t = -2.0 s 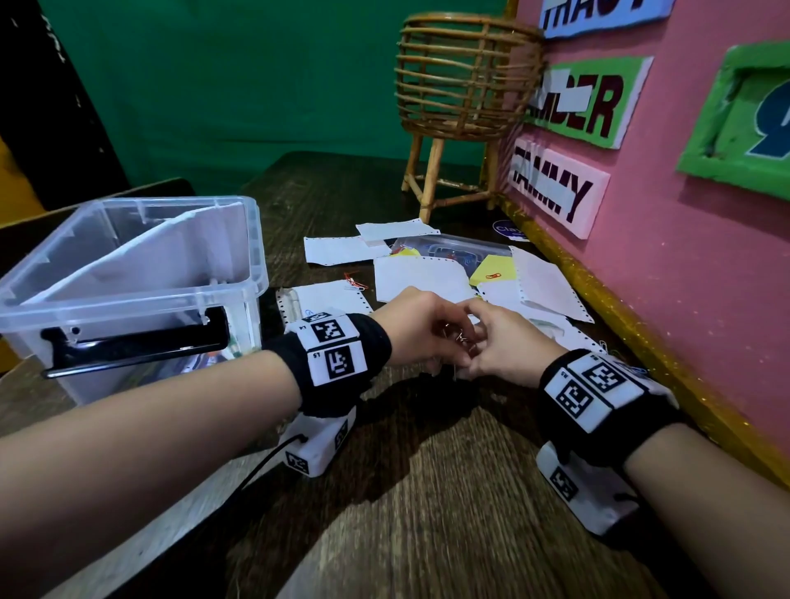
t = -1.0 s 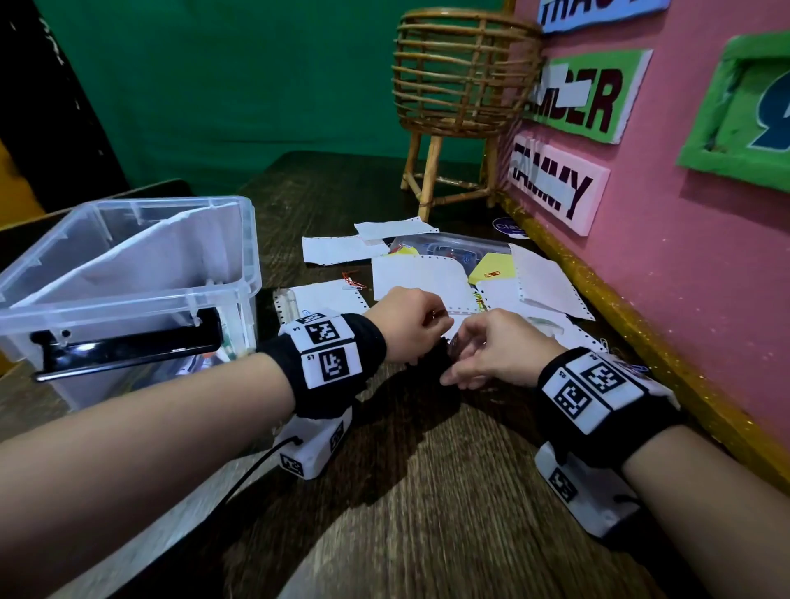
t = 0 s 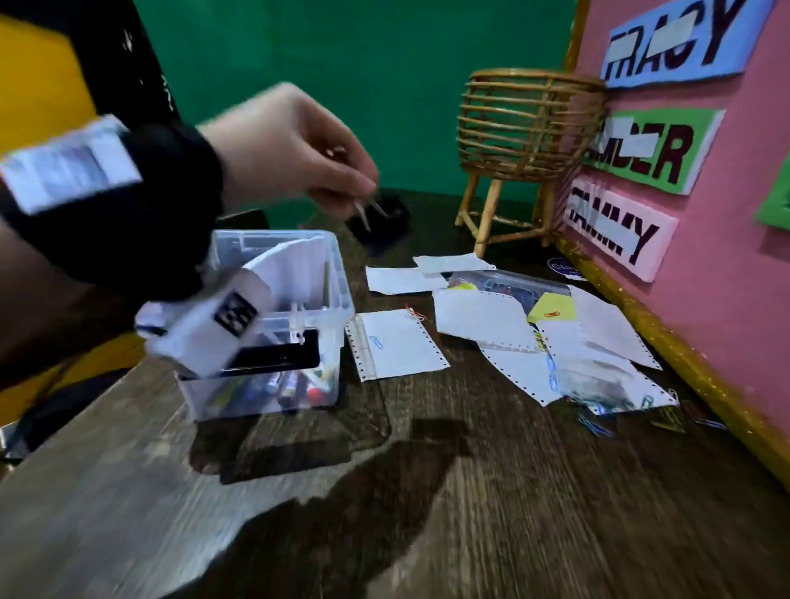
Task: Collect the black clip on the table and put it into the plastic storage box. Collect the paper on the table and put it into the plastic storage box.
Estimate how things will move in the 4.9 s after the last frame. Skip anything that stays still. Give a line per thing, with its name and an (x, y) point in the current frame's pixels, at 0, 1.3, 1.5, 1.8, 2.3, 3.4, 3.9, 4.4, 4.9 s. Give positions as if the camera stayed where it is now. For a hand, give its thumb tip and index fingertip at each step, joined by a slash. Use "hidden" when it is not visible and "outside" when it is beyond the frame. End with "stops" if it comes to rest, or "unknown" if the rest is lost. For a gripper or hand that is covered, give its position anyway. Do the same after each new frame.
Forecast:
stack of white perforated paper: (592, 342) (592, 342) (592, 342) (592, 342) (592, 342) (588, 344) (588, 346) (581, 342) (580, 355)
white perforated paper sheet: (484, 317) (484, 317) (484, 317) (484, 317) (484, 317) (501, 318) (506, 306) (561, 254) (561, 280)

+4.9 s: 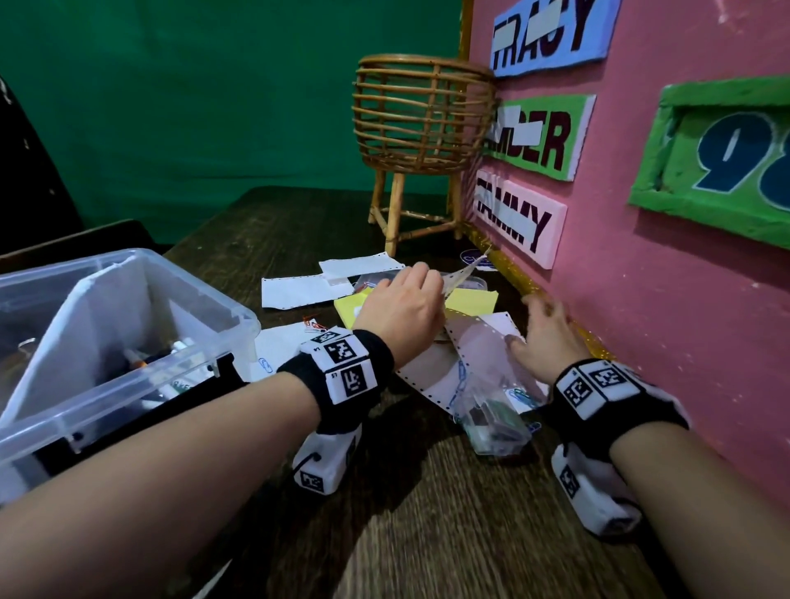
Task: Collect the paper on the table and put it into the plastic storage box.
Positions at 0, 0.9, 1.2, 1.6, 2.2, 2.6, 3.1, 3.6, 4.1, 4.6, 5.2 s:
stack of white perforated paper: (494, 348) (500, 321) (513, 295) (520, 306) (527, 285) (486, 295) (498, 299) (492, 305) (491, 306) (507, 282) (494, 284)
white perforated paper sheet: (454, 279) (466, 244) (452, 239) (474, 270) (468, 277) (471, 295) hidden hidden hidden hidden hidden
white perforated paper sheet: (434, 373) (434, 373) (434, 373) (434, 373) (434, 373) (434, 373) (442, 366) (439, 377) (438, 379) (423, 323) (459, 321)
left hand: (438, 296)/(430, 288) (425, 290)/(438, 281) (424, 289)/(438, 272) (430, 288)/(440, 277) (427, 280)/(432, 270) (416, 286)/(434, 257) (416, 358)/(378, 322) (422, 371)/(388, 315) (424, 374)/(393, 339) (420, 270)/(423, 261) (440, 269)/(443, 244)
right hand: (508, 339)/(521, 302) (512, 299)/(525, 291) (533, 283)/(549, 264) (541, 289)/(555, 257) (551, 301)/(526, 226) (482, 293)/(473, 265) (535, 300)/(515, 278) (511, 298)/(513, 284) (531, 305)/(517, 284) (548, 311)/(536, 266) (492, 278)/(494, 267)

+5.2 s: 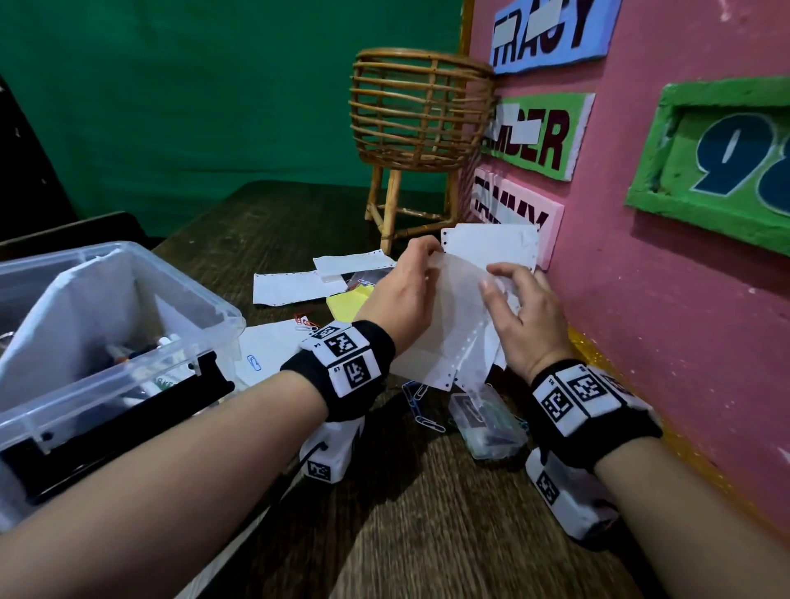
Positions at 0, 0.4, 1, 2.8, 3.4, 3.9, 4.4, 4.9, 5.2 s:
stack of white perforated paper: (488, 284) (480, 292) (486, 296) (476, 305) (475, 296) (482, 291) stops
white perforated paper sheet: (451, 321) (464, 314) (475, 315) hidden hidden hidden hidden hidden hidden
white perforated paper sheet: (269, 348) (269, 348) (269, 348) (259, 342) (450, 310) (475, 297) hidden hidden hidden
left hand: (432, 268)/(436, 243) (415, 270)/(420, 232) (424, 329)/(415, 291) (329, 369)/(321, 355) (422, 251)/(437, 241) (404, 268)/(407, 262) (320, 309)/(299, 301) (315, 292)/(311, 294) (330, 298)/(318, 298)
right hand: (485, 278)/(487, 267) (502, 290)/(498, 258) (529, 287)/(523, 250) (514, 295)/(491, 281) (492, 276)/(482, 275) (505, 284)/(499, 274) (503, 263)/(495, 260) (510, 265)/(507, 233) (518, 272)/(503, 239)

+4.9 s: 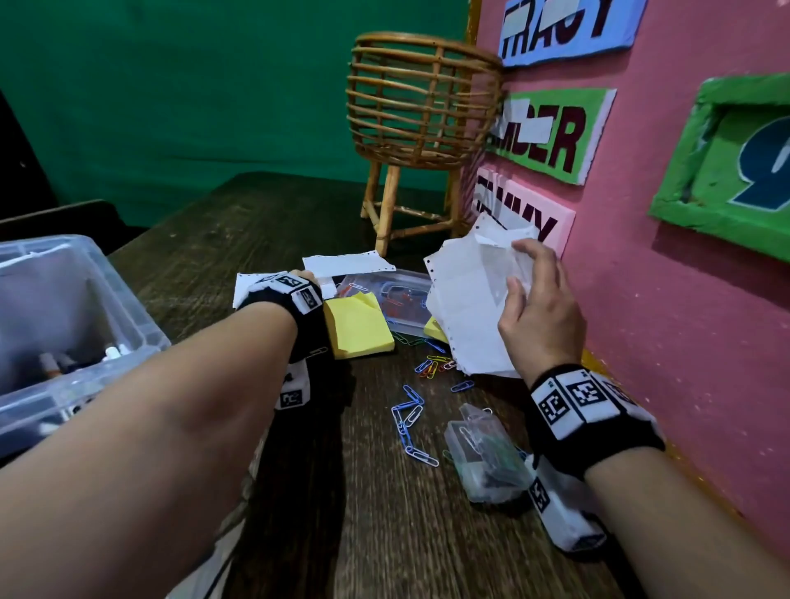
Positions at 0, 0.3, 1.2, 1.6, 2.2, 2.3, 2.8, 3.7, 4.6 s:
stack of white perforated paper: (479, 300) (481, 301) (497, 302) (501, 298) (484, 298) (482, 298) (482, 296) (568, 294) (345, 491)
white perforated paper sheet: (281, 288) (283, 286) (407, 261) (518, 294) (506, 280) (500, 276) (499, 269) hidden hidden
left hand: (301, 296)/(298, 298) (318, 303)/(306, 302) (389, 242)/(374, 259) (452, 224)/(448, 253) (344, 297)/(340, 293) (341, 300)/(339, 298) (352, 298)/(335, 289) (411, 137)/(393, 106) (351, 433)/(329, 378)
right hand: (517, 278)/(516, 242) (526, 287)/(510, 248) (517, 290)/(519, 266) (486, 289)/(502, 281) (503, 290)/(498, 270) (504, 291)/(500, 267) (498, 279)/(503, 279) (609, 280)/(644, 263) (400, 492)/(403, 393)

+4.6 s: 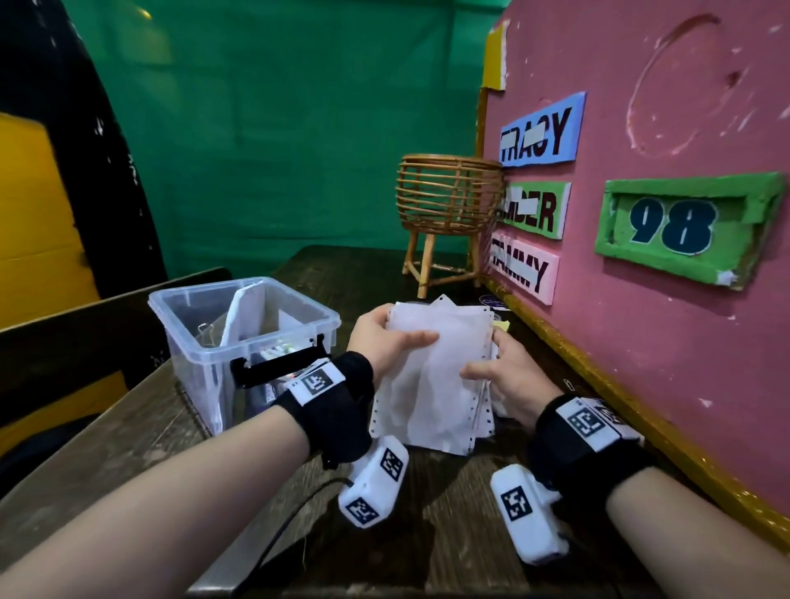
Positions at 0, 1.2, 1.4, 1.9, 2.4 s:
left hand: (438, 340)/(425, 321) (405, 294)/(397, 320) (423, 296)/(406, 327) (426, 402)/(430, 355) (426, 317)/(432, 321)
right hand: (461, 373)/(458, 332) (438, 379)/(438, 329) (432, 377)/(426, 335) (429, 408)/(421, 359) (425, 360)/(418, 328)

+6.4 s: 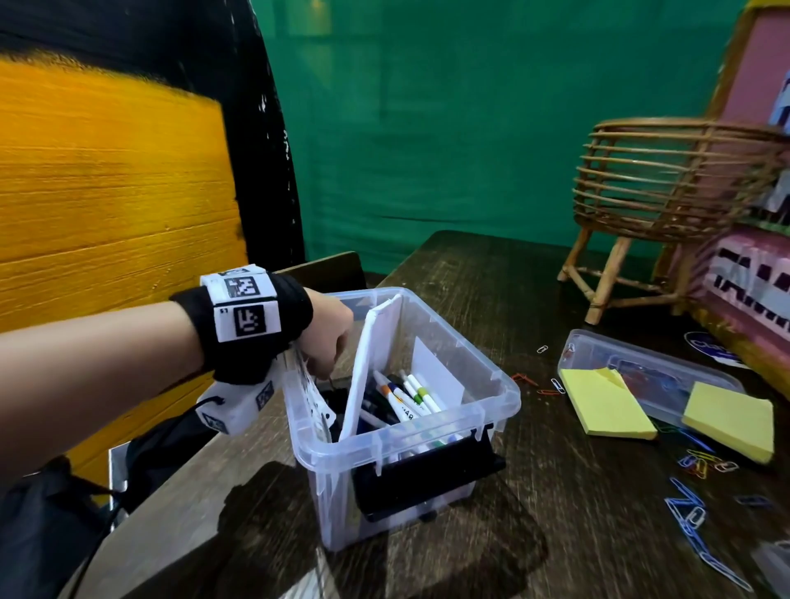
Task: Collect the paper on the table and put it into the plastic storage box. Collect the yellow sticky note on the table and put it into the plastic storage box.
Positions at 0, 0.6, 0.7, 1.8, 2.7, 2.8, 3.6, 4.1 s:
yellow sticky note pad: (606, 403) (606, 403) (606, 403) (606, 403) (631, 400) (638, 402) (678, 451) (670, 439)
yellow sticky note pad: (729, 420) (729, 420) (729, 420) (729, 420) (729, 417) (727, 417) (752, 418) (759, 410)

